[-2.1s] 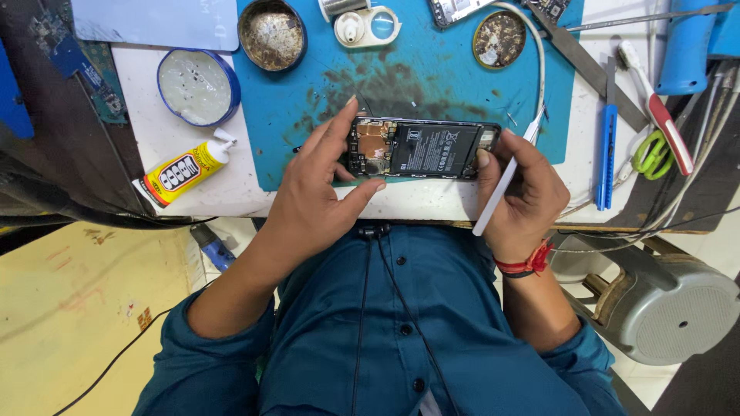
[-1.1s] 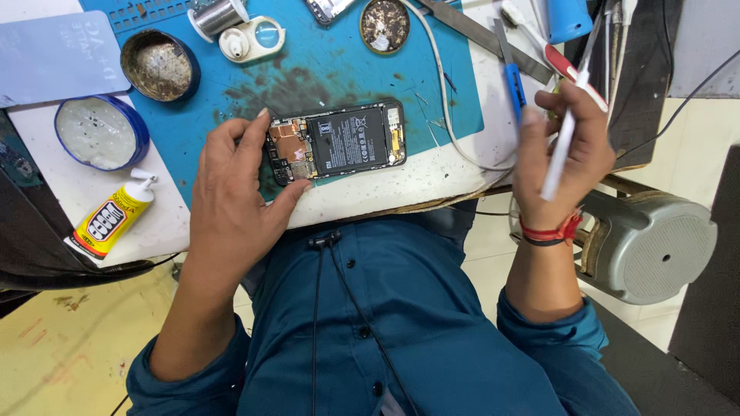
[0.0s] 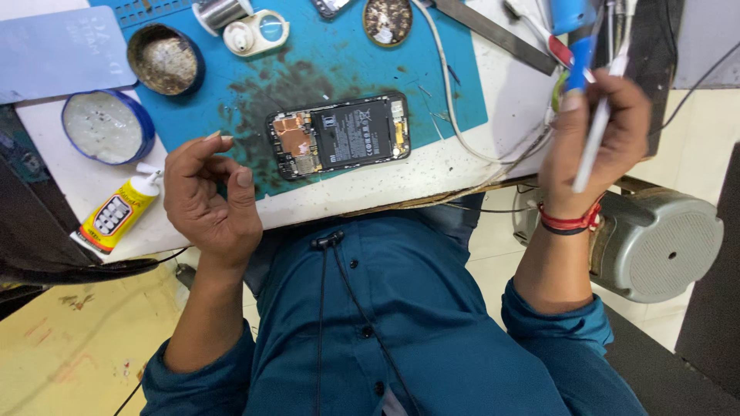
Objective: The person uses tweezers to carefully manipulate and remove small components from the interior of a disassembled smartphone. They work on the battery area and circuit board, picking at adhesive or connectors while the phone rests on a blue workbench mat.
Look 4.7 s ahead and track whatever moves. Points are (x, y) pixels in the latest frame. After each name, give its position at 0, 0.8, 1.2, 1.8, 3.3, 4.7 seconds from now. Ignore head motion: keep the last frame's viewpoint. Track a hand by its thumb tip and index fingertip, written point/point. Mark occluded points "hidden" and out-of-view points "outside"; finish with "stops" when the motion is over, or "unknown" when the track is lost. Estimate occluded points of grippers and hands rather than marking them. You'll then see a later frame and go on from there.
metal tweezers: (597, 129) (552, 51) (548, 127) (524, 150) (546, 156) (671, 34)
blue utility knife: (580, 60) (453, 108) stops
flat metal file: (497, 35) outside (457, 46) (475, 85) stops
left hand: (245, 165)/(218, 143) (180, 179)/(163, 152) (157, 187)/(131, 174) (13, 246)/outside (155, 192)/(112, 177) outside/(86, 141)
right hand: (574, 91)/(590, 82) (553, 33)/(548, 15) (531, 93)/(544, 74) (501, 138)/(512, 120) (531, 134)/(541, 113) outside/(706, 6)

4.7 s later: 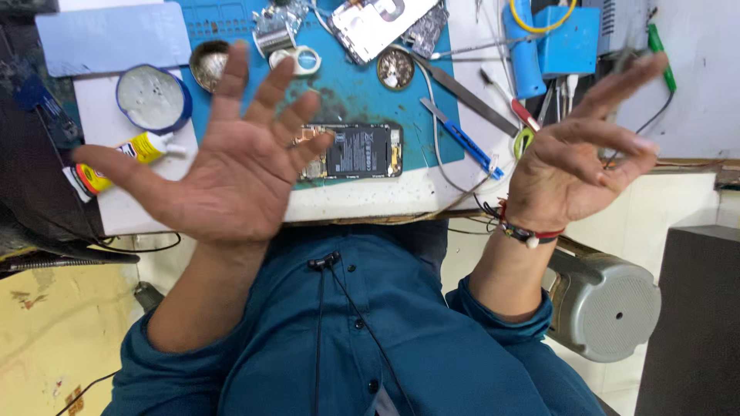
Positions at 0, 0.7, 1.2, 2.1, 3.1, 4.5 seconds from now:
disassembled smartphone: (349, 151) (349, 151) (349, 151) (349, 151) (388, 157) (387, 153)
metal tweezers: (619, 98) (450, 188) (450, 209) (485, 177) (477, 155) (482, 157)
left hand: (65, 159)/(228, 72) (399, 177)/(445, 179) (396, 192)/(404, 184) (329, 157)/(309, 115) (347, 169)/(344, 126) (336, 169)/(336, 157)
right hand: (669, 137)/(637, 78) (428, 183)/(434, 143) (466, 201)/(426, 189) (463, 158)/(472, 135) (436, 168)/(460, 146) (450, 177)/(466, 157)

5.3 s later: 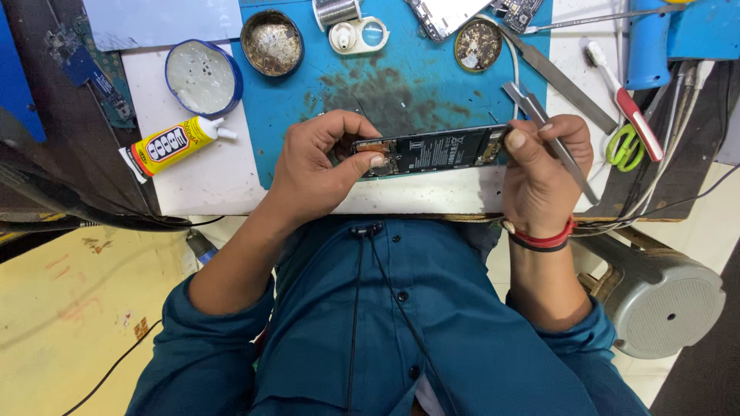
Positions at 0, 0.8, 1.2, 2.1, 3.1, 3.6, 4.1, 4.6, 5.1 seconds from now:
disassembled smartphone: (428, 150) (423, 148) (421, 147) (425, 155) (419, 164) (420, 163) stops
metal tweezers: (555, 144) (568, 155) (558, 145) (561, 126) (515, 100) (458, 109) (552, 94) (558, 168) (530, 183)
left hand: (378, 158)/(376, 143) (371, 157)/(370, 144) (372, 156)/(370, 142) (374, 160)/(372, 149) (364, 176)/(367, 163) (366, 175)/(367, 161) (369, 172)/(369, 157) stops
right hand: (516, 137)/(547, 130) (533, 151)/(556, 139) (533, 151)/(551, 137) (496, 117)/(524, 110) (482, 101)/(477, 87) (449, 122)/(446, 106) (487, 101)/(502, 81) (571, 135)/(557, 126) (544, 153)/(535, 144)

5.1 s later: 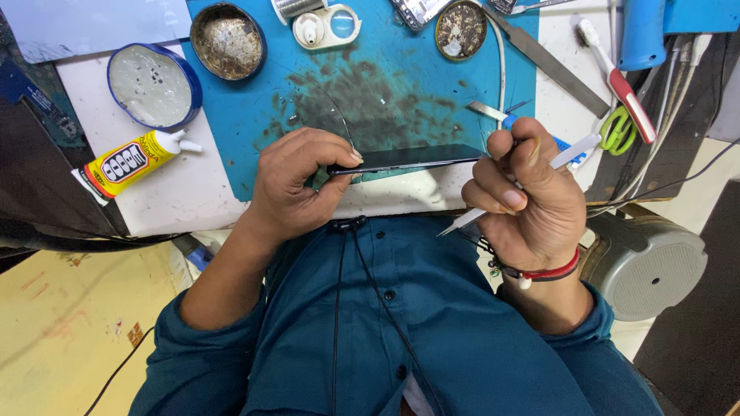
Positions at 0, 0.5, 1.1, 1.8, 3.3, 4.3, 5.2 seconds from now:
disassembled smartphone: (407, 161) (408, 159) (407, 160) (404, 161) (376, 166) (388, 165) (395, 158)
metal tweezers: (523, 185) (524, 190) (520, 200) (550, 215) (442, 205) (447, 210) (454, 206)
left hand: (351, 170)/(349, 162) (349, 169)/(349, 158) (351, 168)/(347, 161) (347, 171)/(345, 158) (349, 173)/(346, 160) (349, 171)/(345, 159) (359, 170)/(382, 157)
right hand: (538, 150)/(528, 142) (532, 170)/(525, 157) (521, 197)/(522, 186) (475, 206)/(480, 191) (390, 175)/(394, 145) (400, 184)/(362, 157) (413, 168)/(407, 158)

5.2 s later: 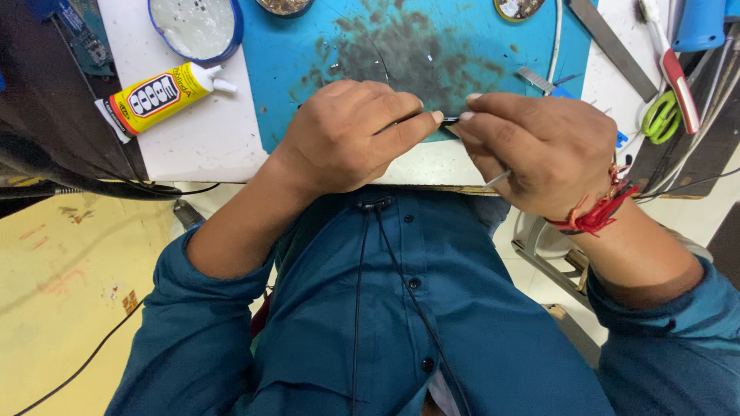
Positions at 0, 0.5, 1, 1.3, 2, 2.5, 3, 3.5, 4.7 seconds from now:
disassembled smartphone: (451, 119) (446, 113) (444, 108) (443, 110) (442, 114) (443, 116) (414, 120) (408, 148) (406, 144)
metal tweezers: (509, 173) (519, 151) (514, 152) (511, 152) (510, 152) (508, 152) (528, 145) (514, 183) (500, 206)
left hand: (410, 129)/(436, 116) (401, 123)/(434, 108) (399, 120)/(433, 104) (397, 122)/(433, 105) (407, 122)/(434, 110) (405, 119)/(432, 108) (412, 142)/(409, 85) (434, 152)/(436, 136) (443, 145)/(441, 130)
right hand: (467, 132)/(466, 118) (477, 127)/(453, 108) (468, 117)/(451, 103) (475, 125)/(450, 103) (474, 124)/(447, 105) (460, 123)/(452, 105) (457, 121)/(468, 112) (458, 166)/(473, 146) (444, 177)/(471, 145)

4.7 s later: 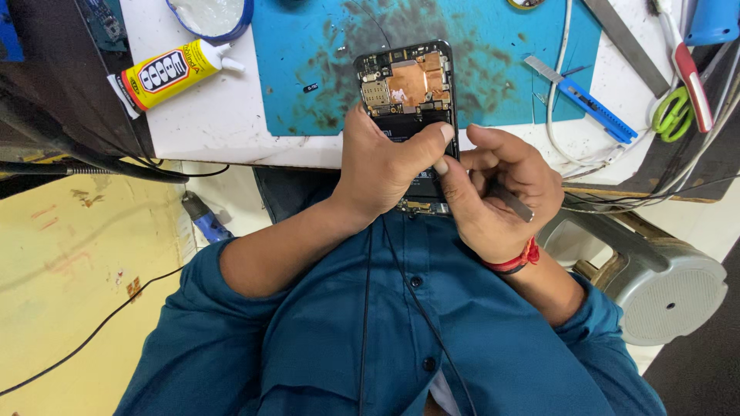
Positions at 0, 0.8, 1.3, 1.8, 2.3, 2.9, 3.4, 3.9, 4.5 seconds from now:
disassembled smartphone: (408, 127) (423, 133) (414, 179) stops
metal tweezers: (504, 195) (524, 195) (518, 199) (511, 208) (511, 202) (516, 202) stops
left hand: (446, 128)/(445, 112) (457, 139)/(447, 96) (411, 167)/(427, 168) (423, 165)/(436, 166) (423, 151)/(437, 160) (425, 174)/(434, 164) (416, 177)/(429, 167) (417, 177)/(430, 166) (417, 171)/(428, 163)
right hand: (446, 164)/(476, 130) (469, 164)/(502, 129) (456, 184)/(482, 143) (448, 199)/(470, 156) (449, 192)/(470, 151) (461, 178)/(468, 163) stops

